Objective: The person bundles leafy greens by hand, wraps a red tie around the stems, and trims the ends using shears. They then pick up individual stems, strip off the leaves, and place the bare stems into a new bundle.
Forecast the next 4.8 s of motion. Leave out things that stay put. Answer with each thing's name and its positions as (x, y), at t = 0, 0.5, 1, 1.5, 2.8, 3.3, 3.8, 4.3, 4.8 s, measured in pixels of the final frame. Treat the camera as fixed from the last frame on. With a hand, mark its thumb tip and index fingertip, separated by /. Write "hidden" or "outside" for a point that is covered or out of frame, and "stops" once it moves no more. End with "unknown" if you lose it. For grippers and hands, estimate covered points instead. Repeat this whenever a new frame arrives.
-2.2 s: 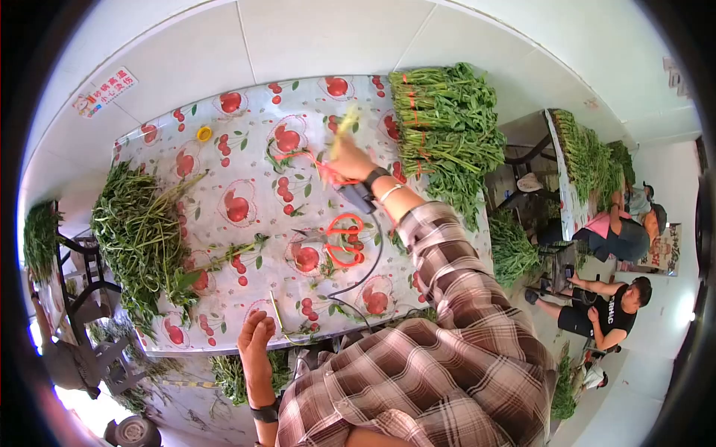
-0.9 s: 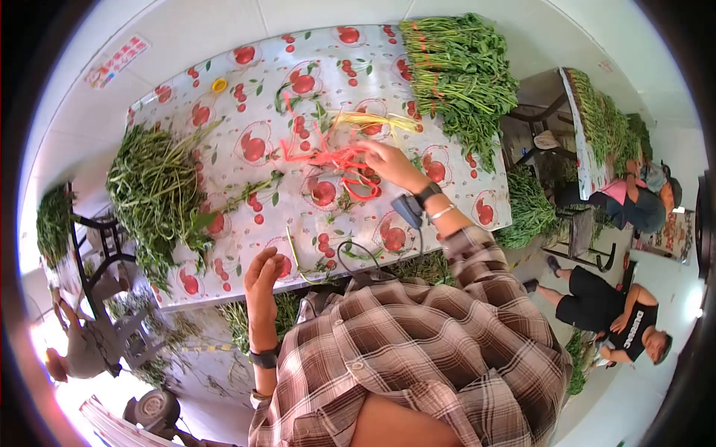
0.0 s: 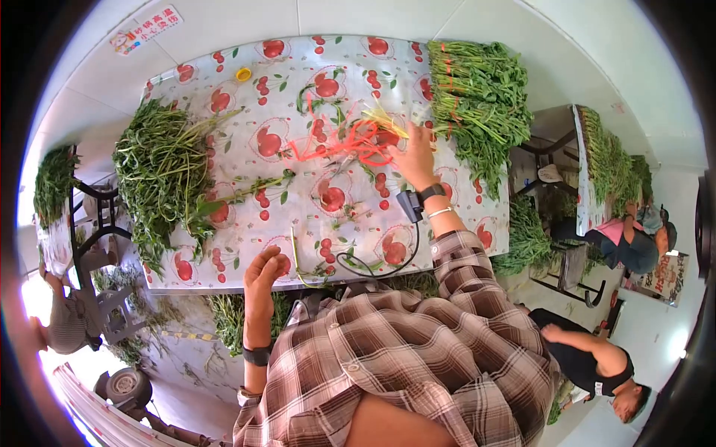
yellow tie bundle: (394, 123) (378, 121) (397, 100) (399, 114) stops
leafy green stem: (260, 186) (260, 186) (260, 186) (262, 185) (295, 193) (293, 204) (304, 173) (298, 179) (295, 197)
pale green stem: (296, 257) (296, 257) (296, 257) (296, 257) (296, 257) (296, 257) (296, 257) (280, 241) (266, 218)
left hand: (273, 260)/(277, 249) (277, 257)/(282, 249) (278, 259)/(282, 251) (247, 208)/(241, 191) (256, 233)/(251, 225) (267, 222)/(272, 222) (290, 247)/(280, 241) (254, 235)/(260, 230) (254, 215)/(267, 213)
right hand: (388, 148)/(402, 123) (365, 164)/(361, 134) (380, 129)/(385, 105) (320, 193)/(319, 187) (307, 173)/(298, 181) (286, 207)/(281, 212) (328, 165)/(319, 171) (330, 170)/(322, 173) (282, 209)/(280, 210)

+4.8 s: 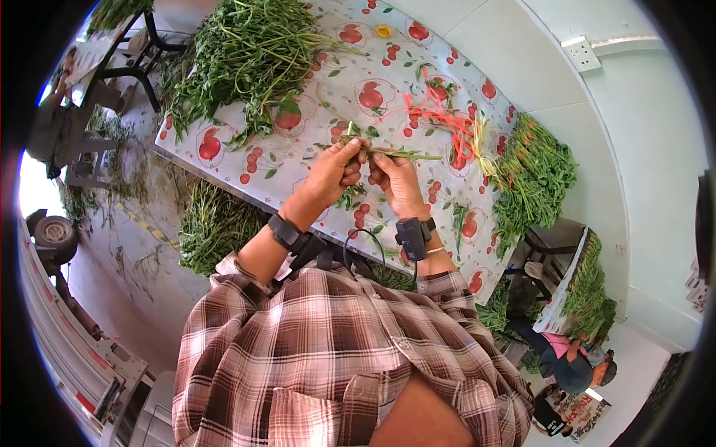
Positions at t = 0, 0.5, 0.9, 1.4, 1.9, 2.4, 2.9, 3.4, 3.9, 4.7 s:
pile of loose leafy greens: (246, 60) (246, 60) (246, 60) (246, 60) (246, 60) (246, 60) (246, 60) (246, 60) (256, 47) (256, 58)
leafy green stem: (386, 152) (348, 124) (366, 146) (334, 155) (379, 126) (380, 124) (388, 137) hidden hidden hidden
pale green stem: (348, 151) (295, 120) (315, 131) (307, 124) (288, 116) (335, 130) (357, 140) hidden hidden hidden
left hand: (355, 139)/(366, 146) (294, 104)/(306, 109) (317, 116)/(329, 124) (318, 114)/(324, 124) (302, 116)/(310, 110) (342, 139)/(342, 142) (358, 148)/(361, 151) (309, 122)/(296, 64) (242, 89)/(247, 34) (250, 90)/(251, 58)
right hand: (382, 152)/(375, 153) (408, 160)/(399, 153) (377, 158)/(372, 164) (396, 159)/(391, 154) (383, 146)/(372, 145) (419, 131)/(394, 132) (382, 141)/(365, 142) (392, 155)/(385, 162) (389, 164)/(387, 173) (390, 164)/(387, 170)

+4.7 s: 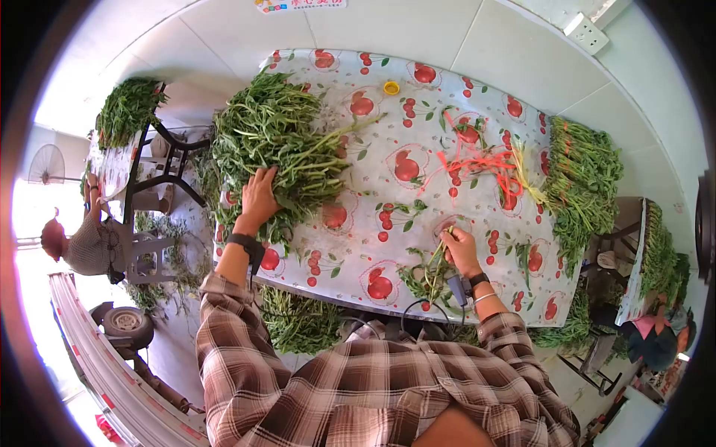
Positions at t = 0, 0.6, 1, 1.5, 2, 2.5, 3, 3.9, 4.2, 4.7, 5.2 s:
pile of loose leafy greens: (280, 154) (286, 179) (285, 175) (272, 175) (294, 173) (300, 209) (305, 206) (295, 204) (309, 205) stops
left hand: (287, 198)/(274, 166) (255, 153)/(257, 116) (264, 136)/(281, 83) (266, 128)/(272, 101) (275, 142)/(282, 130) (303, 173)/(296, 144) (315, 187)/(307, 146) (337, 271)/(327, 226) (364, 228)/(361, 206) (371, 182)/(371, 171) (424, 243)/(422, 235)
right hand: (443, 233)/(442, 239) (443, 233)/(446, 243) (443, 231)/(444, 238) (445, 232)/(449, 242) (444, 233)/(445, 240) (441, 232)/(441, 238) (443, 230)/(444, 239) (444, 230)/(443, 238) (443, 231)/(443, 240) (445, 232)/(446, 243) (453, 218)/(442, 220)

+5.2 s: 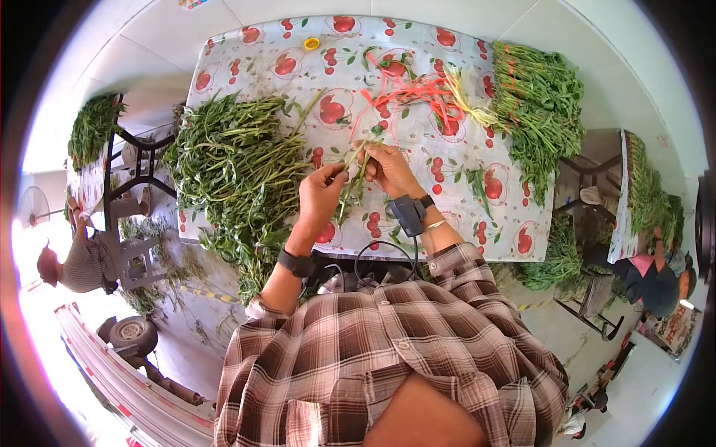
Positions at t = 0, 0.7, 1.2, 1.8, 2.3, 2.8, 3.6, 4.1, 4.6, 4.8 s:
small bunch of green stems: (357, 175) (377, 193) (377, 184) (367, 175) (400, 197) (404, 200) (410, 203) (396, 213) (406, 254) (415, 273)
long thick green stem: (303, 116) (312, 106) (312, 91) (360, 170) hidden hidden hidden hidden hidden hidden
left hand: (345, 174)/(343, 167) (311, 122)/(305, 112) (311, 92)/(311, 88) (342, 189)/(331, 163) (327, 227)/(329, 212) (328, 227)/(329, 214) (328, 228)/(329, 212) (325, 228)/(322, 219) (388, 282)/(387, 274) (411, 277)/(411, 266)
right hand: (370, 144)/(360, 148) (396, 159)/(387, 163) (389, 149)/(384, 152) (393, 141)/(387, 144) (438, 166)/(433, 171) (438, 167)/(435, 170) (440, 169)/(435, 169) (441, 193)/(435, 194) (449, 243)/(438, 244) (444, 263)/(433, 263)

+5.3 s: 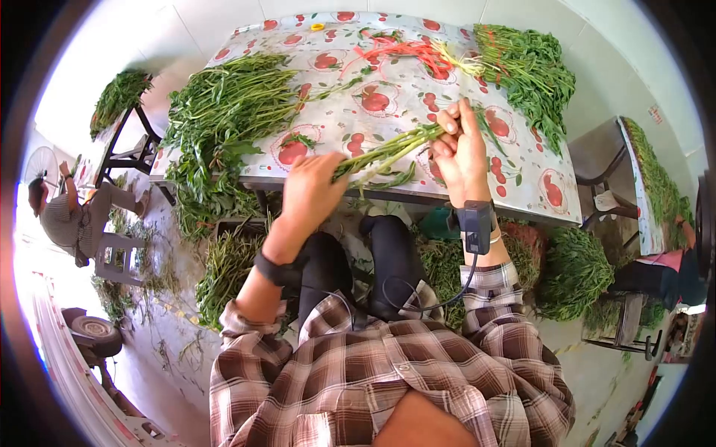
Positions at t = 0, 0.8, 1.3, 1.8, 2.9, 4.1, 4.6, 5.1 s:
small bunch of green stems: (386, 153) (479, 147) (403, 172) (392, 200) (385, 198) (382, 218) (381, 213) (378, 212)
long thick green stem: hidden hidden hidden hidden hidden (331, 199) (376, 199) hidden
left hand: (345, 174)/(341, 162) (423, 230)/(435, 208) (374, 207)/(372, 165) (374, 205)/(371, 191) (375, 219)/(373, 234) (331, 190)/(348, 196) (367, 231)/(366, 233) (367, 224)/(372, 226)
right hand: (467, 100)/(456, 115) (547, 140)/(540, 146) (447, 135)/(441, 143) (410, 167)/(404, 181) (406, 174)/(383, 176) (388, 186)/(373, 190) (374, 199)/(365, 200) (375, 199)/(362, 204)

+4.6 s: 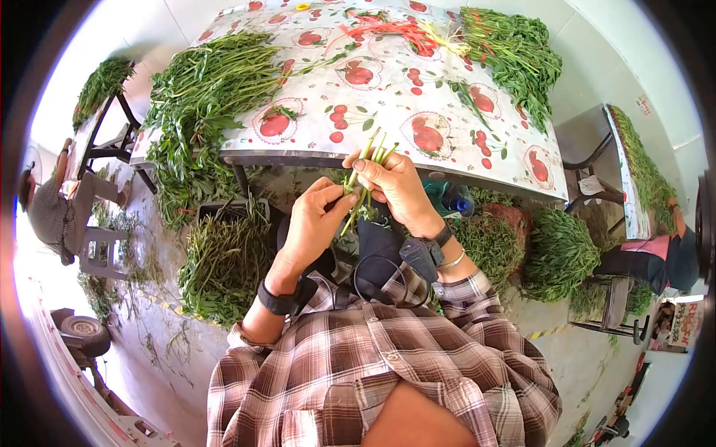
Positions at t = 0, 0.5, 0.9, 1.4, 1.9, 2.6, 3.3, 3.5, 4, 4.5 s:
yellow tie bundle: (445, 41) (445, 41) (445, 41) (445, 41) (445, 41) (441, 36) (434, 49) (437, 52) (430, 30) (437, 37)
small bunch of green stems: (365, 179) (362, 179) (365, 174) (362, 178) (341, 172) (307, 153) (307, 150) (313, 151) (315, 152) (322, 152)
left hand: (351, 199)/(349, 201) (350, 192)/(356, 195) (360, 192)/(368, 199) (367, 188)/(375, 194) (346, 184)/(357, 192) (311, 162)/(321, 170) (312, 160)/(322, 166) (318, 160)/(326, 167) (320, 159)/(329, 168) (326, 160)/(334, 169)
right hand: (358, 163)/(348, 166) (359, 163)/(346, 169) (366, 167)/(356, 156) (380, 162)/(381, 136) (424, 107)/(414, 104) (430, 50)/(423, 45) (431, 62)/(441, 54) (442, 62)/(446, 61) (433, 31)/(436, 29) (426, 52)/(434, 57)

